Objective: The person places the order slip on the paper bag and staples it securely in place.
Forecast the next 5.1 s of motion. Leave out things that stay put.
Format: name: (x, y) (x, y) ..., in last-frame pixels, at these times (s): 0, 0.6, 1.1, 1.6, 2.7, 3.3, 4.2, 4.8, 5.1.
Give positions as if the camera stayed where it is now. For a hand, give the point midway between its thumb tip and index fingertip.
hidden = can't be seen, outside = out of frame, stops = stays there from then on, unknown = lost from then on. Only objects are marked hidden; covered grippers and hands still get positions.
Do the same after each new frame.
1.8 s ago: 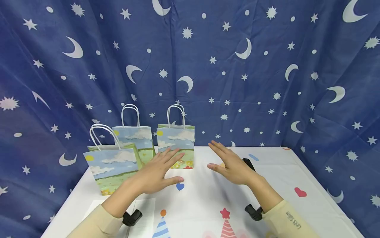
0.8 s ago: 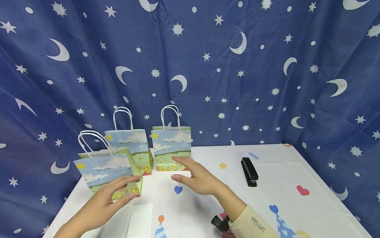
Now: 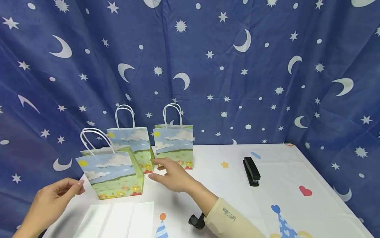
landscape-print paper bag with white handles: (110, 173) (110, 173) (110, 174) (112, 174) (147, 173) (176, 172) (195, 177) (194, 180) (193, 182)
left hand: (84, 184) (88, 175) (93, 175) (92, 173) (124, 176) (153, 174) (174, 176) (172, 165) (183, 161)
right hand: (149, 167) (137, 173) (130, 176) (132, 173) (171, 169) (202, 160) (216, 164) (211, 160) (206, 158)

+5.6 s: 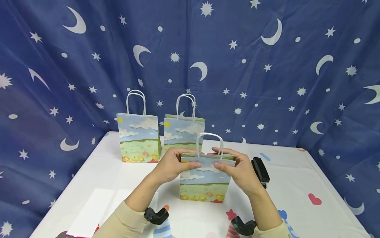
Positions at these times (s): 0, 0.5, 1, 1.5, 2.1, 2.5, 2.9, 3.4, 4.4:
left hand: (200, 160) (202, 160) (201, 158) (192, 156) (182, 167) (183, 167) (182, 166) (185, 159) (185, 162)
right hand: (214, 158) (211, 161) (213, 158) (219, 156) (216, 161) (216, 165) (217, 162) (218, 162) (218, 168)

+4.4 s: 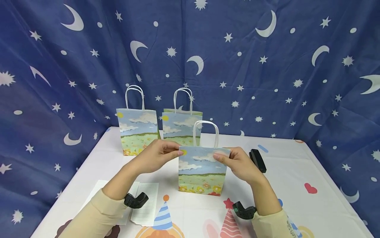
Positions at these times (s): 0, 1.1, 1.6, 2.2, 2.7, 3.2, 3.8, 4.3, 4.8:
white order slip: (146, 206) (146, 206) (146, 206) (146, 206) (146, 206) (147, 204) (148, 205) (155, 197) (163, 184)
left hand: (182, 154) (174, 167) (161, 181) (150, 190) (150, 191) (148, 190) (148, 190) (150, 188) (159, 176)
right hand: (214, 160) (226, 162) (217, 163) (218, 163) (222, 163) (217, 162) (214, 159) (220, 163) (216, 162)

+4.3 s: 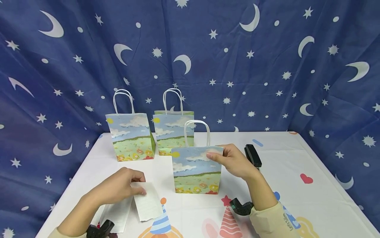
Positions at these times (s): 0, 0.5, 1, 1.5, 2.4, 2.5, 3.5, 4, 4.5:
white order slip: (147, 202) (153, 187) (164, 180) (171, 169) (185, 166) (188, 167) (194, 166) stops
left hand: (144, 192) (152, 179) (160, 172) (169, 161) (186, 154) (187, 155) (190, 155) stops
right hand: (213, 162) (209, 160) (205, 156) (205, 157) (205, 156) (205, 156) (201, 157) (200, 156) (202, 152)

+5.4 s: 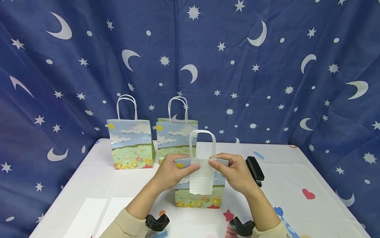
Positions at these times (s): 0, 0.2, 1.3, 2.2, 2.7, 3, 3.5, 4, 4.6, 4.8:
black stapler: (255, 170) (255, 170) (255, 170) (255, 170) (255, 170) (254, 171) (250, 171) (250, 169) (248, 150) (249, 143)
left hand: (192, 170) (193, 170) (189, 169) (187, 169) stops
right hand: (208, 162) (208, 163) (222, 155) (252, 154) (255, 162) (255, 163) (250, 166) (249, 163) (250, 146) (252, 142)

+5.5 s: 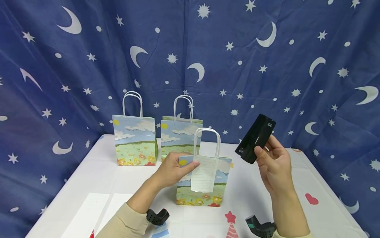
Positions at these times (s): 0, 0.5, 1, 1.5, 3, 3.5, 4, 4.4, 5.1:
white order slip: (204, 175) (204, 174) (205, 175) (207, 177) (209, 182) stops
black stapler: (256, 138) (246, 149) (235, 155) (228, 155) (218, 157) (217, 158) (217, 158) (218, 157) (216, 155)
left hand: (190, 168) (191, 168) (197, 168) (202, 169) (206, 167) (205, 167) (205, 168) (208, 168) (209, 167)
right hand: (255, 139) (244, 150) (231, 157) (225, 158) (216, 163) (216, 164) (215, 163) (215, 162) (213, 165)

